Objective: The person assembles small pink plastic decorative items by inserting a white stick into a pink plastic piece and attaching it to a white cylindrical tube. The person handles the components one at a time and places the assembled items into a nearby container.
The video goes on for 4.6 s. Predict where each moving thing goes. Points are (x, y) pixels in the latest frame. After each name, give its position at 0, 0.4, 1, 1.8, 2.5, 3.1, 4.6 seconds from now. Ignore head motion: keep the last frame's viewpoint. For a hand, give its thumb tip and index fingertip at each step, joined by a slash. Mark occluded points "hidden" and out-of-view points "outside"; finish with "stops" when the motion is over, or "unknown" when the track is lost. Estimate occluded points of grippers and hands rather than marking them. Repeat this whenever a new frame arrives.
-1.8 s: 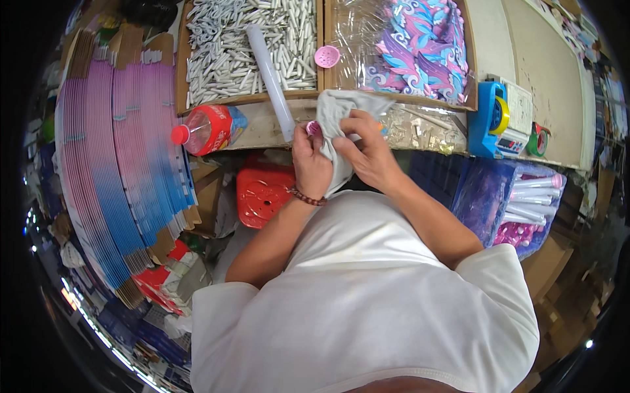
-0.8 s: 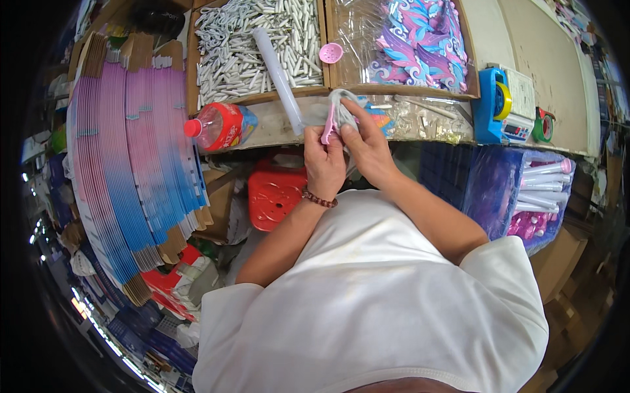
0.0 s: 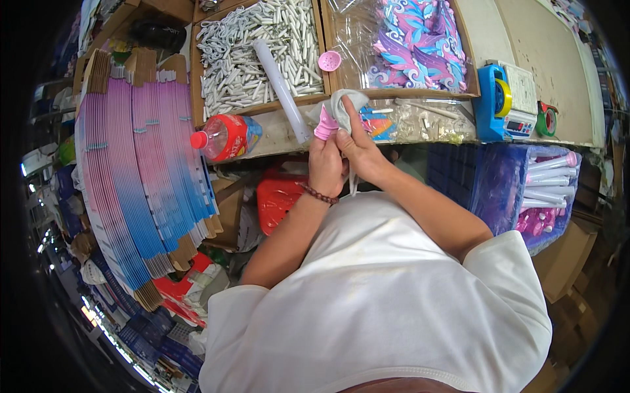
grey wiping cloth: (345, 106) (320, 110) (342, 156) (363, 149) (334, 170) (340, 169) (348, 184)
pink plastic collar piece: (326, 124) (350, 146) (338, 148) (318, 153) (329, 146) (345, 119) (315, 170)
left hand: (333, 123)/(340, 115) (354, 148)/(356, 154) (339, 154)/(334, 148) (305, 143)/(307, 138) (316, 141)/(322, 134) (306, 136)/(309, 130) (307, 158)/(306, 151)
right hand: (336, 129)/(342, 96) (362, 87)/(333, 92) (333, 127)/(333, 148) (380, 110)/(357, 127) (341, 121)/(336, 145) (357, 102)/(328, 113) (344, 163)/(336, 168)

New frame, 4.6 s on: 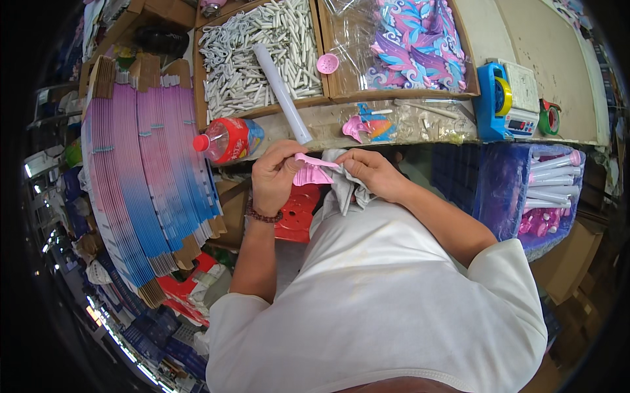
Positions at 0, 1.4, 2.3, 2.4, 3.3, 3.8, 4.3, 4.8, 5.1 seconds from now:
grey wiping cloth: (346, 185) (377, 189) (368, 184) (367, 184) (346, 181) (333, 170) (320, 165) (370, 184) (373, 202)
pink plastic collar piece: (313, 171) (341, 164) (338, 164) (338, 162) (313, 154) (279, 158) (275, 163) (267, 133) (259, 139)
white cylindrical tube: (282, 94) (282, 94) (282, 94) (282, 94) (282, 94) (282, 94) (279, 95) (294, 101) (285, 143)
left hand: (305, 159)/(305, 152) (333, 153)/(334, 152) (331, 155)/(332, 151) (329, 154)/(330, 147) (316, 169)/(310, 132) (284, 169)/(279, 139) (276, 173)/(274, 146) (249, 141)/(265, 114) (246, 140)/(259, 112)
right hand: (343, 163)/(335, 169) (353, 170)/(345, 155) (349, 154)/(340, 163) (349, 152)/(340, 161) (330, 146)/(321, 159) (308, 139)/(319, 129) (299, 136)/(300, 132) (355, 166)/(346, 147) (357, 188)/(348, 168)

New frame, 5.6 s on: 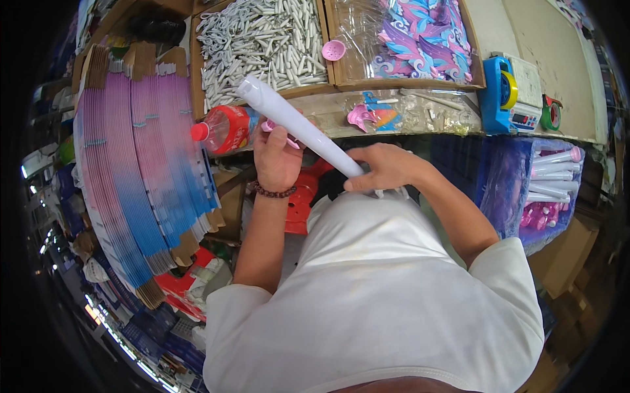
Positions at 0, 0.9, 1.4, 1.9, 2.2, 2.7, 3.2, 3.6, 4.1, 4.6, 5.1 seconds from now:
grey wiping cloth: (390, 192) (400, 189) (406, 187) (413, 187) (423, 161) (431, 149) (421, 151) (420, 151) stops
pink plastic collar piece: (277, 131) (292, 121) (285, 117) (289, 117) (288, 117) (292, 115) (287, 119) (286, 119) (288, 119) (293, 119) (297, 123)
white cylindrical tube: (302, 130) (345, 127) (344, 135) (342, 140) (339, 142) (339, 138) (331, 143) (331, 144) (333, 144) stops
left hand: (274, 132)/(279, 107) (299, 143)/(288, 93) (295, 136)/(282, 94) (300, 136)/(287, 96) (296, 137)/(290, 102) (298, 133)/(299, 112) (312, 129)/(312, 117) (310, 132)/(307, 116) (312, 132)/(304, 107) (323, 134)/(309, 106) (326, 139)/(312, 111)
right hand: (349, 188)/(345, 166) (368, 163)/(371, 146) (378, 174)/(376, 162) (382, 176)/(384, 162) (380, 174)/(385, 161) (379, 169)/(387, 155) (369, 176)/(380, 159) (365, 178)/(378, 161) (364, 177)/(377, 160) (363, 178)/(376, 161) (361, 179)/(371, 161)

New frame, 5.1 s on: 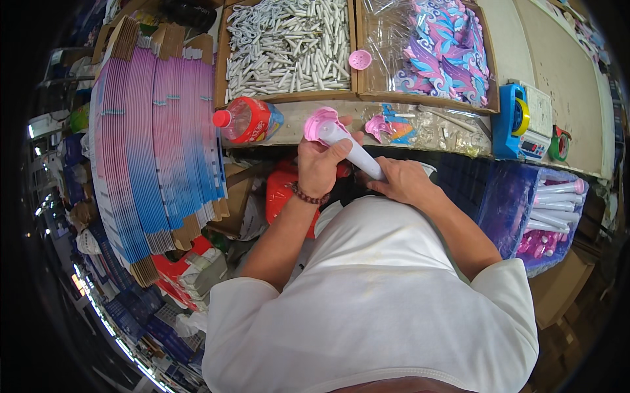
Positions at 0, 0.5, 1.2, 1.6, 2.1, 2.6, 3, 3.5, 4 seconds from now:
grey wiping cloth: (428, 170) (424, 170) (426, 169) (438, 174) (423, 169) (374, 185) (352, 167) (353, 161) (385, 184)
pink plastic collar piece: (320, 123) (328, 128) (314, 119) (296, 109) (280, 84) (285, 57) (295, 43) (300, 33) (300, 33)
white cylindrical tube: (353, 152) (355, 155) (350, 148) (347, 143) (332, 130) (322, 111) (319, 91) (312, 87) (310, 86)
left hand: (345, 143)/(334, 115) (353, 150)/(344, 124) (335, 134)/(335, 117) (318, 120)/(315, 104) (294, 89)/(295, 81) (300, 65)/(301, 64) (318, 86)/(301, 75) (310, 113)/(302, 103) (356, 119)/(359, 113)
right hand: (371, 187)/(383, 171) (370, 186)/(379, 170) (371, 185)/(379, 168) (386, 190)/(393, 173) (367, 184)/(376, 167) (342, 169)/(357, 156) (328, 145)/(343, 143) (329, 130)/(342, 121) (398, 148)/(385, 152)

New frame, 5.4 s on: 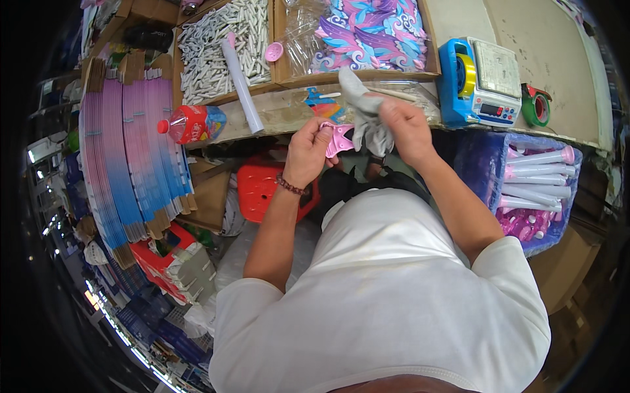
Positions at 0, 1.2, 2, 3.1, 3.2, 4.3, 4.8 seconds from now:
grey wiping cloth: (366, 116) (366, 160) (358, 144) (379, 156) (376, 156) (374, 156) (370, 153)
pink plastic collar piece: (338, 139) (350, 171) (360, 164) (353, 163) (355, 164) stops
left hand: (328, 126)/(334, 128) (349, 153)/(354, 158) (356, 144)/(361, 148) (350, 146)/(355, 151) (353, 148)/(358, 153) stops
right hand: (377, 109)/(361, 103) (356, 160)/(360, 156) (353, 141)/(358, 141) (375, 156)/(380, 151) (375, 156)/(380, 150) (372, 159)/(378, 154) (371, 155)/(374, 147)

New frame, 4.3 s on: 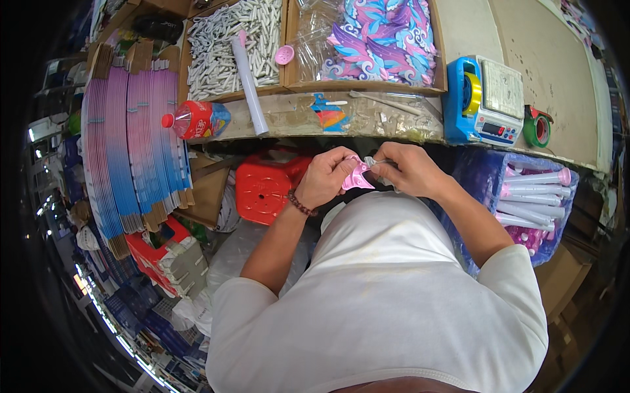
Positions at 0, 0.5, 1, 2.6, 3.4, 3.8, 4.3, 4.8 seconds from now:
grey wiping cloth: (376, 168) (372, 165) (373, 166) (369, 185) (342, 183) (351, 133) (306, 140) hidden
pink plastic collar piece: (356, 175) (360, 175) (358, 176) (341, 189) (340, 200) (313, 171) (228, 156) (198, 144)
left hand: (355, 160)/(358, 165) (358, 160)/(359, 166) (357, 160)/(359, 164) (345, 174)/(348, 180) (341, 187)/(342, 183) (303, 161)/(306, 154) (215, 150)/(216, 145) (191, 142)/(192, 133)
right hand: (374, 171)/(380, 166) (374, 167)/(377, 159) (374, 169)/(377, 162) (357, 180)/(355, 173) (337, 186)/(338, 180) (337, 104)/(341, 120) (280, 118)/(292, 120) (277, 117)/(293, 107)

